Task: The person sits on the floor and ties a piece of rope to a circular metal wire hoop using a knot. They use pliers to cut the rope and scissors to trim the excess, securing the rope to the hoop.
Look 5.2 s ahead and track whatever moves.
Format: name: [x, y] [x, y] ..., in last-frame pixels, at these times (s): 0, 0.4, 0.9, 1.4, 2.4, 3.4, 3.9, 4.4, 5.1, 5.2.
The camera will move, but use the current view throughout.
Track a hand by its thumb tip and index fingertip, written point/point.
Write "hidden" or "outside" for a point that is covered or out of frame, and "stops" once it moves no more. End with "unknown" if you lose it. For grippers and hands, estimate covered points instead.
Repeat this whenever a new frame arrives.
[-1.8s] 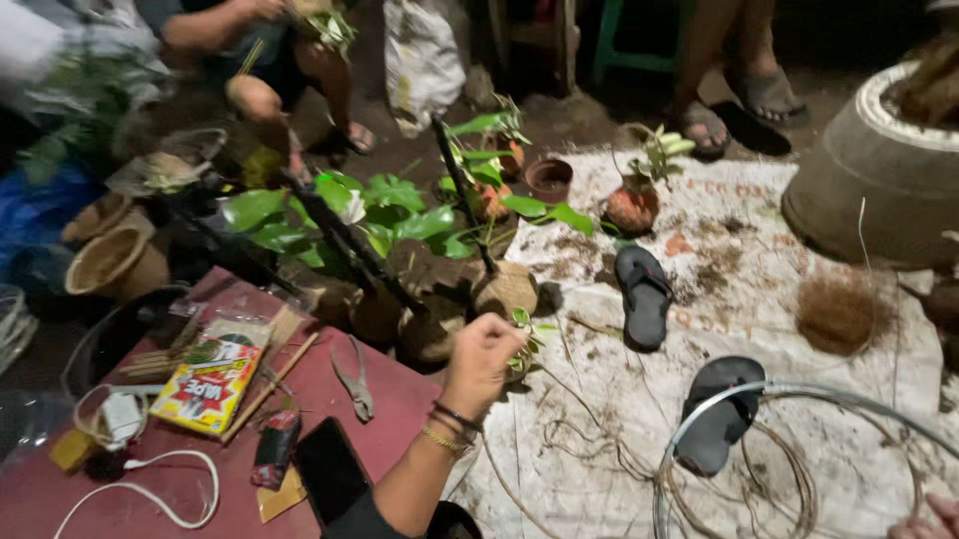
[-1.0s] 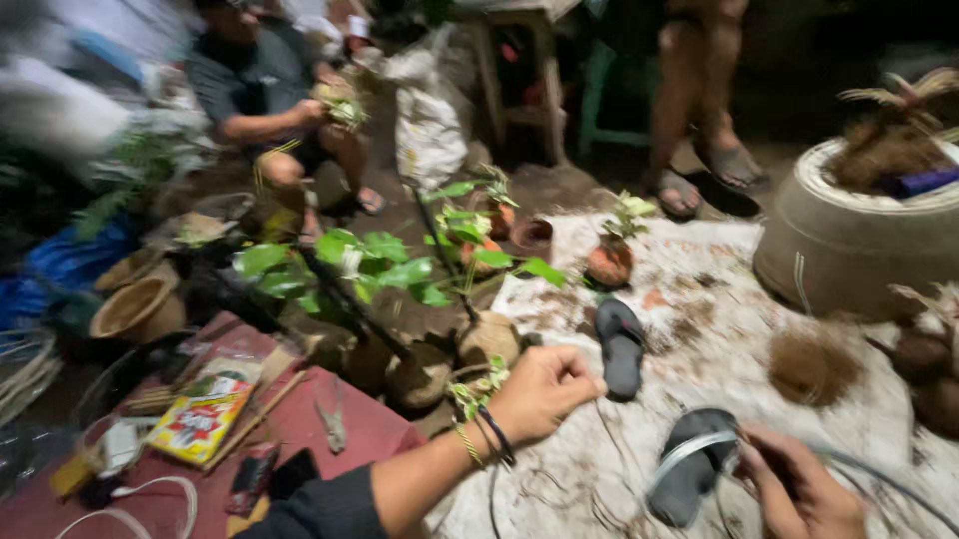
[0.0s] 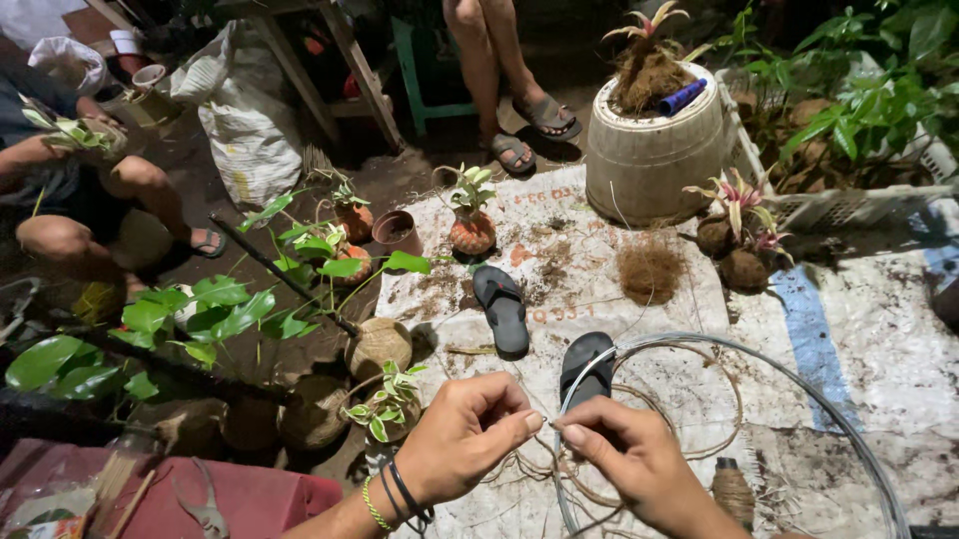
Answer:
twine-wrapped wire hoop: [524, 494] [507, 501] [514, 516] [530, 514] [545, 510] [548, 529] outside outside [560, 502] [551, 486]
left hand: [535, 420]/[518, 431] [539, 416]/[524, 426] [545, 426]/[529, 436] [554, 428]/[543, 438] [557, 408]/[551, 430] [558, 442]/[543, 462] [556, 471]/[545, 486] [563, 511]/[583, 505] [524, 463]/[556, 451] [519, 460]/[549, 444]
right hand: [570, 436]/[561, 433] [594, 435]/[576, 449] [589, 444]/[576, 458] [580, 451]/[573, 444] [570, 427]/[577, 418] [591, 454]/[591, 439] [601, 479]/[588, 460] [591, 518]/[605, 496] [702, 426]/[705, 430] [705, 468]/[709, 475]

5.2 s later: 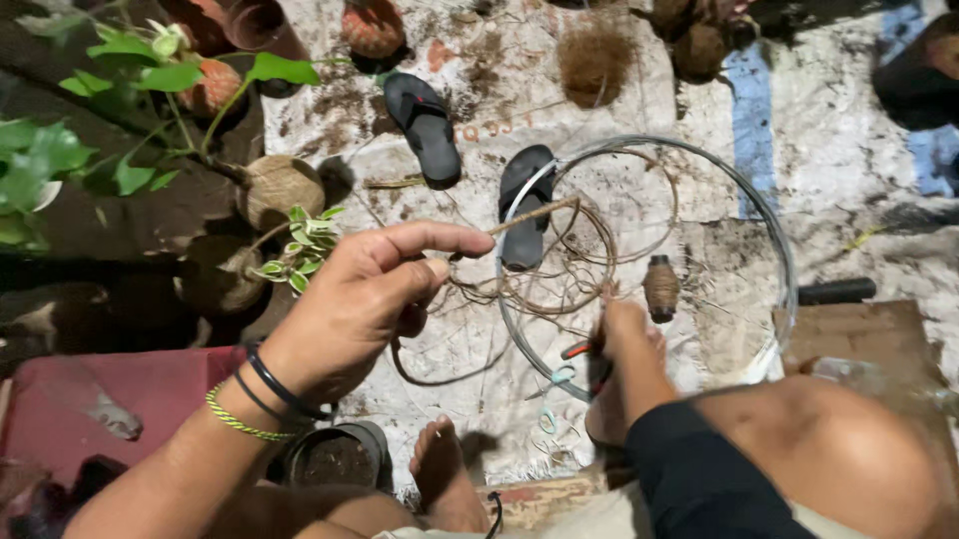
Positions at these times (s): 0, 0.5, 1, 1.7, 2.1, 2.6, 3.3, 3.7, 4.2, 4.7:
twine-wrapped wire hoop: [482, 296] [494, 260] [489, 237] [487, 262] [435, 233] [442, 237] [464, 244] [488, 262] [496, 253] [494, 247]
orange and black pliers: [584, 352] [584, 352] [584, 352] [584, 352] [619, 349] [617, 345] [601, 357] [537, 373] [549, 308] [547, 310]
left hand: [442, 273]/[479, 251] [437, 252]/[472, 223] [462, 253]/[499, 220] [450, 294]/[497, 241] [416, 269]/[452, 205] [424, 277]/[458, 212] [443, 281]/[487, 224] [474, 286]/[521, 231] [482, 288]/[534, 239] [473, 302]/[529, 250]
right hand: [635, 259]/[637, 265] [648, 263]/[659, 266] [459, 307]/[458, 297] [439, 368]/[435, 334] [591, 335]/[631, 338] [593, 338]/[621, 343] [584, 359]/[587, 366] [529, 370]/[524, 376] [555, 361]/[531, 282] [539, 373]/[525, 285]

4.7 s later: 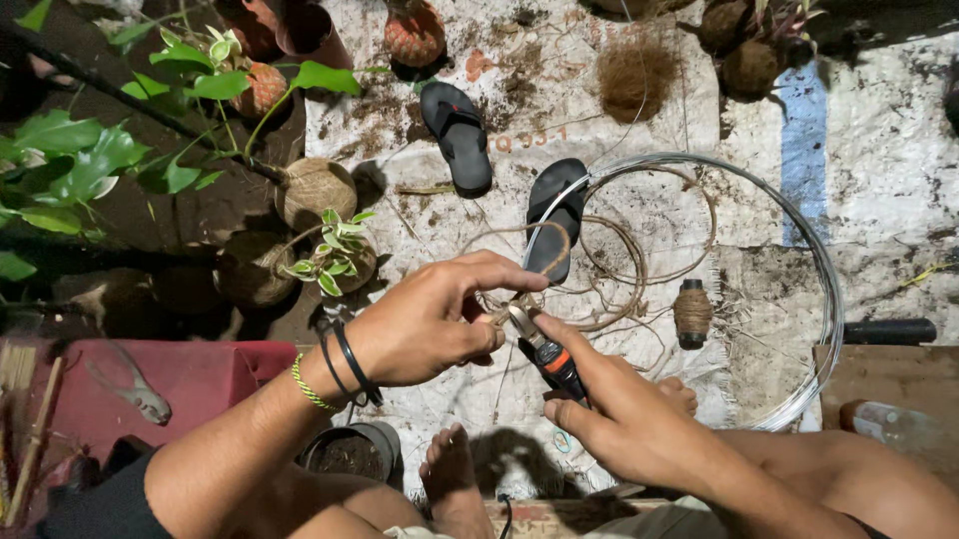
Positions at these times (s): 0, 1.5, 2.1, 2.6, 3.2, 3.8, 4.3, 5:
twine-wrapped wire hoop: [506, 277] [500, 254] [511, 310] [541, 364] [525, 275] [500, 269] [489, 263] [482, 254]
orange and black pliers: [550, 359] [549, 353] [562, 369] [557, 403] [548, 376] [546, 367] [536, 362] [534, 363]
left hand: [482, 332]/[542, 283] [497, 340]/[546, 284] [493, 348]/[541, 295] [483, 365]/[542, 306] [480, 353]/[551, 308] [483, 352]/[540, 301] [479, 354]/[532, 302] [478, 353]/[532, 302]
right hand: [547, 406]/[538, 313] [535, 383]/[537, 338] [542, 412]/[530, 350] [544, 458]/[531, 376] [539, 423]/[532, 351] [530, 406]/[534, 342] [516, 383]/[524, 357] [507, 398]/[507, 350]

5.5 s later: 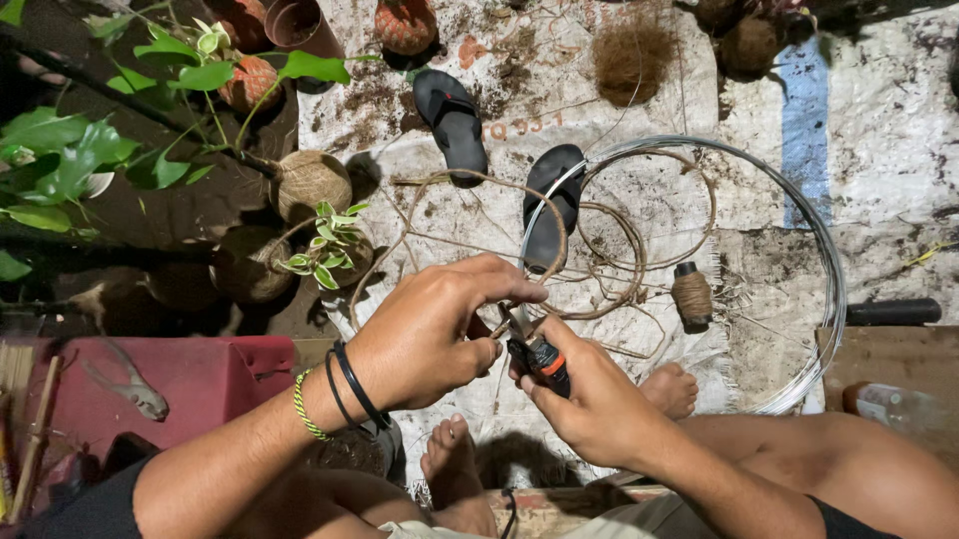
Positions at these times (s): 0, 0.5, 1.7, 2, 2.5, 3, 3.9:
twine-wrapped wire hoop: [485, 240] [485, 238] [475, 257] [474, 267] [468, 263] [527, 333] [522, 368]
orange and black pliers: [539, 355] [539, 354] [603, 345] [614, 323] [611, 337] [608, 353] [608, 353]
left hand: [480, 345]/[537, 292] [481, 345]/[537, 295] [492, 315]/[534, 255] [504, 309]/[545, 264] [498, 310]/[535, 257] [523, 369]/[590, 319] [505, 419]/[529, 335]
right hand: [527, 385]/[511, 328] [519, 379]/[511, 335] [585, 343]/[595, 340] [604, 336]/[623, 326] [590, 333]/[592, 320] outside [515, 450]/[514, 426]

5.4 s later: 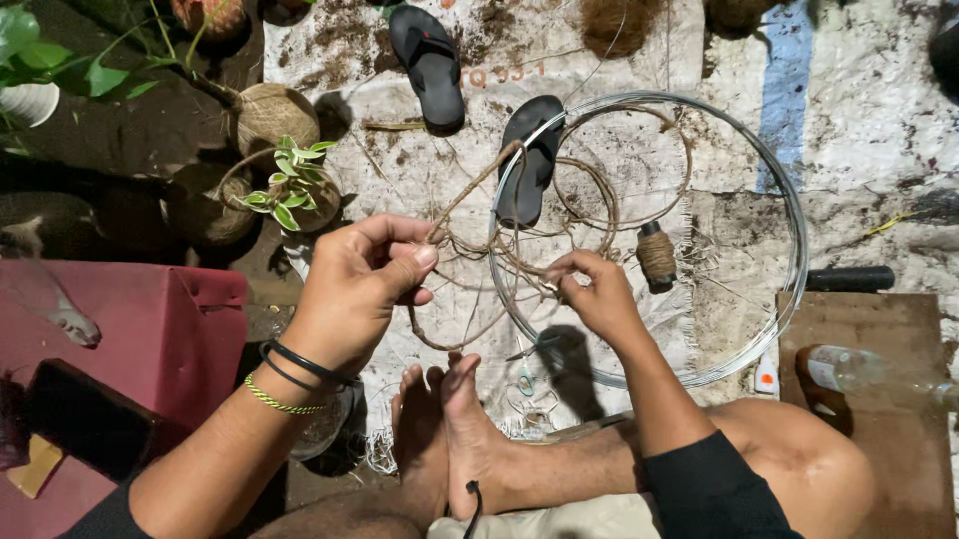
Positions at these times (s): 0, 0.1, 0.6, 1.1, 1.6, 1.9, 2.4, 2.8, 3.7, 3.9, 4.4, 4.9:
twine-wrapped wire hoop: [468, 247] [459, 242] [408, 213] [414, 185] [445, 192] [480, 199] [485, 206] [478, 218] [473, 224] [467, 227] [483, 251] [337, 120]
small light-blue scissors: [532, 346] [532, 346] [525, 347] [519, 348] [513, 350] [489, 369] [560, 372] [581, 379] [575, 339] [552, 346] [513, 376] [513, 376]
left hand: [428, 255]/[431, 240] [418, 250]/[419, 234] [378, 228]/[379, 211] [380, 204]/[381, 188] [393, 214]/[399, 194] [414, 222]/[424, 200] [415, 231]/[422, 208] [413, 237]/[420, 214] [421, 248]/[427, 226] [420, 243]/[425, 224] [448, 257]/[455, 237] [255, 138]/[257, 116]
right hand: [555, 277]/[552, 273] [550, 284]/[552, 272] [538, 358]/[539, 331] [526, 355]/[527, 354] [544, 373]/[532, 344] [472, 378]/[464, 362] [533, 338]/[512, 318] [548, 361]/[524, 321] [541, 331]/[544, 323] [550, 343]/[558, 330] [555, 295]/[569, 277] [592, 283]/[603, 289]

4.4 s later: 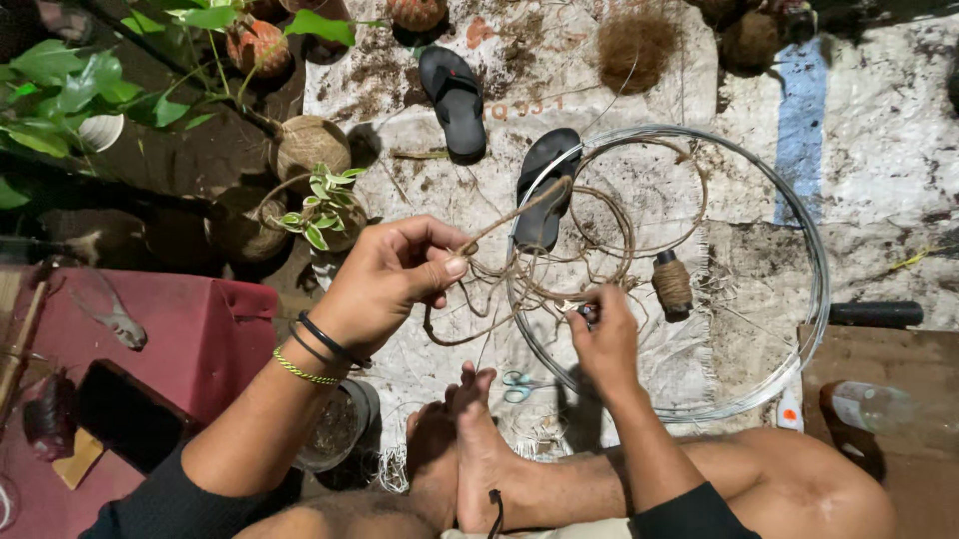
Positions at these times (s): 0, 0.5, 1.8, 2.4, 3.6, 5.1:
twine-wrapped wire hoop: [494, 262] [367, 139] [557, 268] [564, 281] [591, 417] [504, 354]
left hand: [461, 265]/[469, 248] [297, 152]/[300, 134] [534, 326]/[556, 315] [534, 349]/[571, 308] [529, 331]/[533, 338] [501, 314]/[506, 312]
right hand: [571, 315]/[586, 298] [611, 307]/[623, 314] [551, 350]/[547, 343] [555, 352]/[559, 336] [548, 354]/[552, 347] [545, 379]/[534, 335]

